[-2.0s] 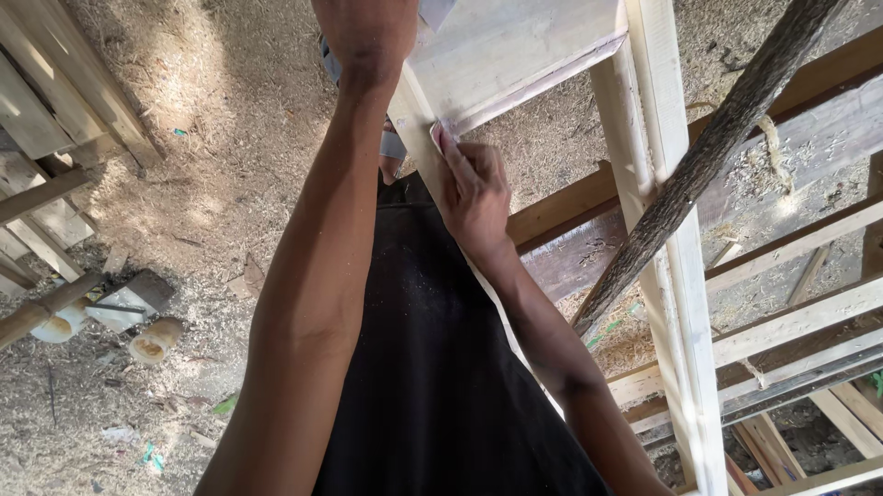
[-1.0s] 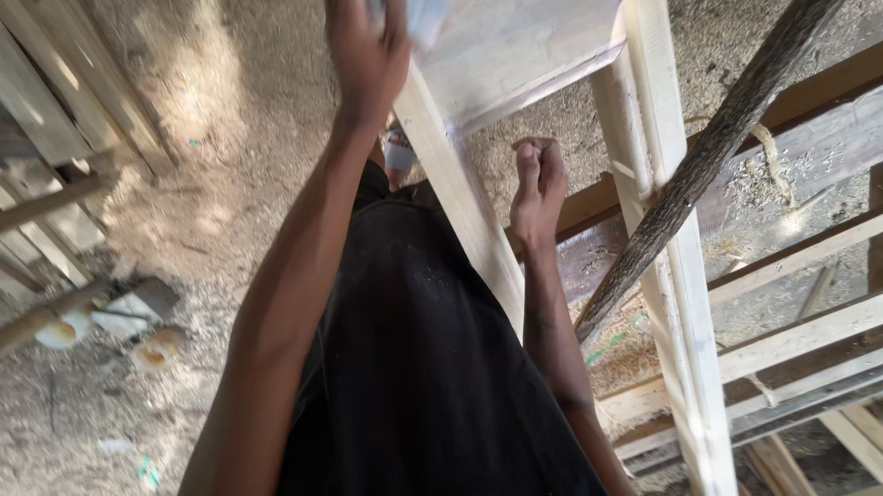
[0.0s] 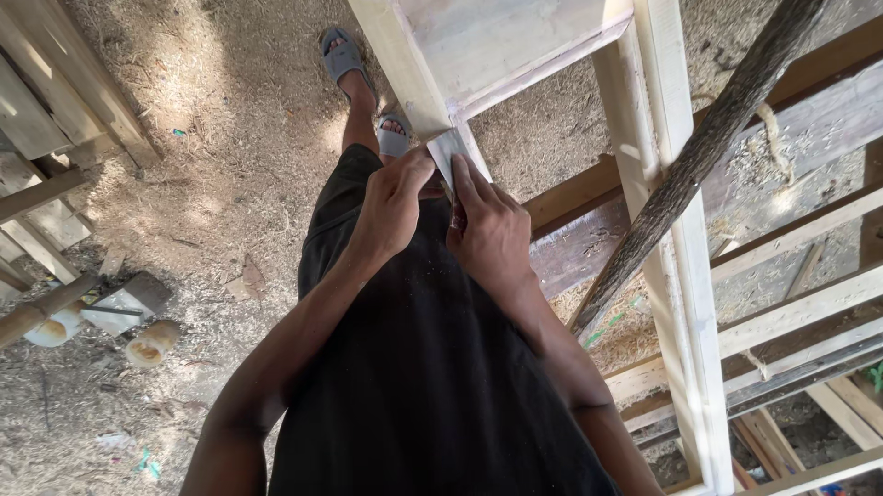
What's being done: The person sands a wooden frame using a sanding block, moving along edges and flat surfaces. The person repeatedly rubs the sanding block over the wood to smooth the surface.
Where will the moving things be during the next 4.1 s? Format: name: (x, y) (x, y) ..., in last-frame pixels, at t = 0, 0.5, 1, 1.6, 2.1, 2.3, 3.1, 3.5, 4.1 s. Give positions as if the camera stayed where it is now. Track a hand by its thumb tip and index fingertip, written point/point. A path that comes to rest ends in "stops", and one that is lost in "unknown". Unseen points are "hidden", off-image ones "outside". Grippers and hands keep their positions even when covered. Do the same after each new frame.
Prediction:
gray flat rectangular scraper plate: (450, 154) (433, 143) (439, 135) (526, 139) (485, 144) (479, 145) (476, 145) (478, 141) (472, 132)
small folded sandpaper piece: hidden hidden hidden (568, 162) (505, 188) (497, 186) (503, 172) (506, 168) (504, 155)
left hand: (425, 157)/(448, 142) (435, 148)/(435, 125) (435, 128)/(438, 121) (444, 105)/(383, 76) (467, 136)/(383, 79) (460, 139)/(381, 74) outside outside outside
right hand: (463, 216)/(460, 156) (453, 208)/(454, 149) (457, 192)/(455, 135) (536, 154)/(530, 144) (507, 173)/(493, 143) (486, 183)/(486, 139) (491, 172)/(480, 144) (485, 166)/(479, 141) (470, 162)/(474, 133)

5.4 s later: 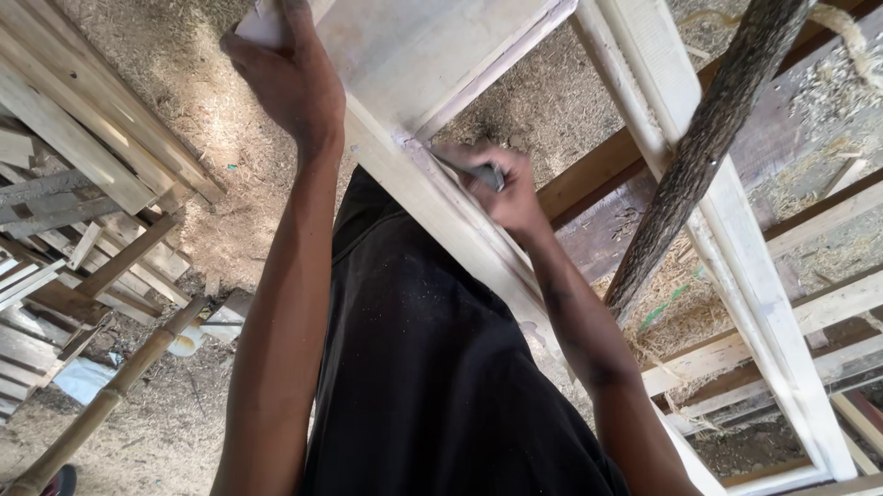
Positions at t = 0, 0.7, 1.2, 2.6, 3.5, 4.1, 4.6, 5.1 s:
gray flat rectangular scraper plate: (466, 169) (456, 177) (461, 192) (424, 184) (428, 167) (425, 172) (420, 170) (413, 171)
small folded sandpaper piece: (498, 179) (490, 187) (499, 205) hidden hidden hidden hidden hidden
left hand: (288, 1)/(239, 20) (291, 1)/(243, 19) (286, 2)/(247, 17) outside/(231, 11) outside/(227, 14) outside/(223, 11) stops
right hand: (460, 173)/(455, 167) (448, 197)/(443, 174) (466, 223)/(456, 188) (429, 217)/(388, 183) (426, 202)/(391, 171) (426, 206)/(385, 171) (416, 207)/(378, 170) (397, 203)/(368, 168)

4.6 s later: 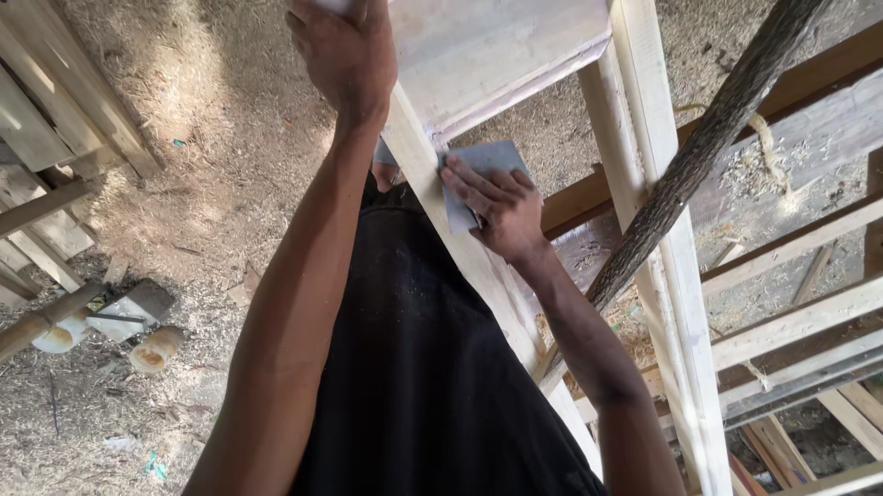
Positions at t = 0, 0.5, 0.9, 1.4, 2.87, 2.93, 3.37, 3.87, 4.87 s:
gray flat rectangular scraper plate: (479, 176) (479, 177) (474, 174) (479, 165) (498, 165) (490, 159) (496, 155) (529, 185) (531, 168)
small folded sandpaper piece: hidden hidden hidden (510, 183) hidden hidden hidden (550, 223) hidden
right hand: (464, 210)/(444, 172) (450, 205)/(443, 170) (452, 204)/(441, 169) (487, 180)/(465, 155) (465, 209)/(450, 173) (464, 199)/(446, 166) (471, 194)/(452, 163) (536, 204)/(525, 173) (520, 186)/(520, 179)

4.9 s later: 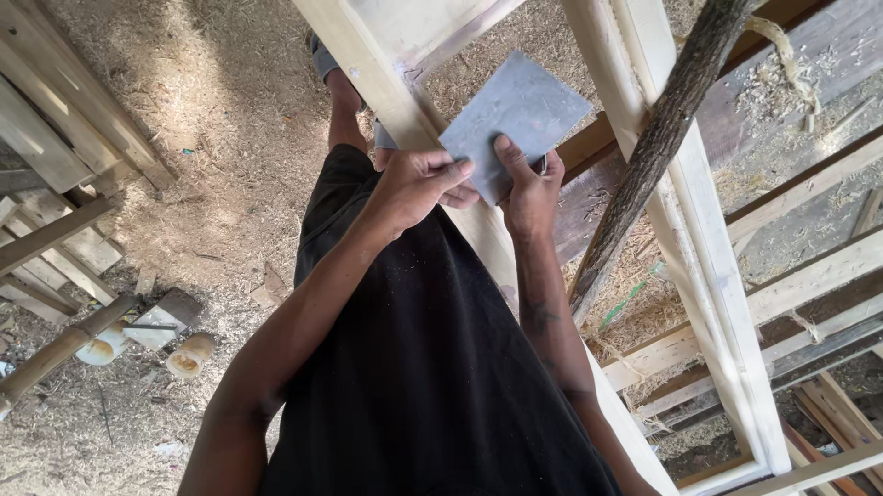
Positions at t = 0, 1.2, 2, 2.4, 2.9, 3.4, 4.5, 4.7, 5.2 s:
gray flat rectangular scraper plate: (515, 124) (502, 132) (497, 131) (496, 128) (485, 103) (486, 116) (524, 62) (486, 72) (486, 94)
small folded sandpaper piece: hidden (516, 187) (506, 186) (504, 180) (490, 164) (492, 175) hidden hidden (495, 154)
left hand: (467, 162)/(473, 168) (451, 170)/(442, 188) (440, 162)/(386, 151) (445, 143)/(372, 111) (435, 127)/(375, 108) (433, 134)/(376, 109) (320, 98)/(311, 92) (336, 102)/(332, 94) (439, 120)/(384, 91)
right hand: (504, 143)/(505, 137) (473, 162)/(477, 168) (464, 157)/(470, 169) (467, 151)/(471, 156) (457, 137)/(457, 147) (457, 149)/(459, 149) (500, 92)/(487, 113) (479, 100)/(476, 120) (462, 125)/(458, 143)

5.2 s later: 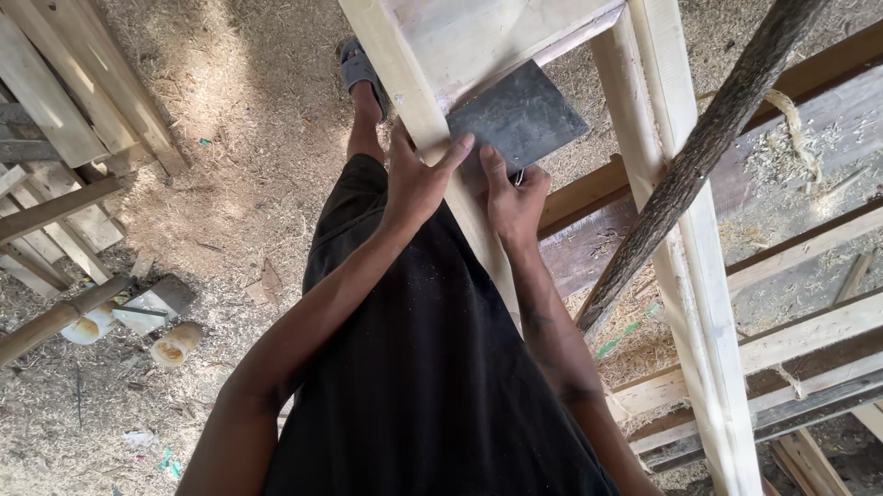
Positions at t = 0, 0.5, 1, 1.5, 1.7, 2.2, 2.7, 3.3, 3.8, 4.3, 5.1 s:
gray flat rectangular scraper plate: (516, 121) (511, 125) (509, 123) (510, 120) (508, 117) (508, 114) (504, 113) (509, 129) (512, 132) stops
left hand: (469, 141)/(418, 107) (455, 130)/(420, 110) (453, 128)/(431, 109) (454, 130)/(428, 109) (453, 128)/(425, 110) (452, 123)/(424, 105) (448, 121)/(417, 110) (449, 150)/(437, 133) (437, 156)/(417, 168) (453, 148)/(456, 180) (456, 152)/(464, 176)
right hand: (490, 147)/(484, 164) (481, 146)/(480, 154) (474, 141)/(474, 149) (477, 138)/(475, 145) (475, 137)/(470, 144) (473, 129)/(470, 140) (469, 130)/(467, 135) (479, 153)/(477, 155) (483, 145)/(474, 161) (476, 150)/(467, 159) (477, 151)/(466, 163)

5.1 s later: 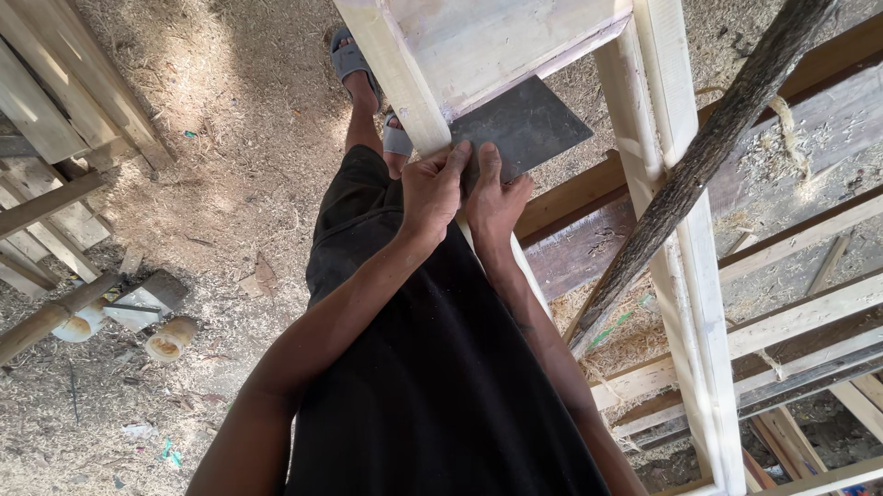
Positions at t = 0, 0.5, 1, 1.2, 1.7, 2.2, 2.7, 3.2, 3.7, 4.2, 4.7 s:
gray flat rectangular scraper plate: (520, 130) (526, 138) (525, 131) (524, 128) (521, 136) (521, 130) (526, 115) (610, 80) (620, 125) (638, 84) (594, 36)
left hand: (463, 145)/(472, 170) (470, 152)/(472, 185) (468, 147)/(471, 180) (467, 142)/(470, 175) (467, 149)/(467, 184) (466, 143)/(469, 180) (463, 137)/(463, 171) (520, 113)/(522, 76) (587, 33)/outside (557, 85)/(571, 10) (580, 73)/(565, 50)
right hand: (487, 145)/(474, 156) (497, 154)/(485, 162) (492, 149)/(478, 162) (490, 145)/(476, 158) (489, 152)/(473, 171) (488, 145)/(474, 160) (500, 128)/(492, 140) (579, 96)/(562, 102) (591, 132)/(569, 155) (608, 124)/(602, 116) (584, 99)/(630, 15)

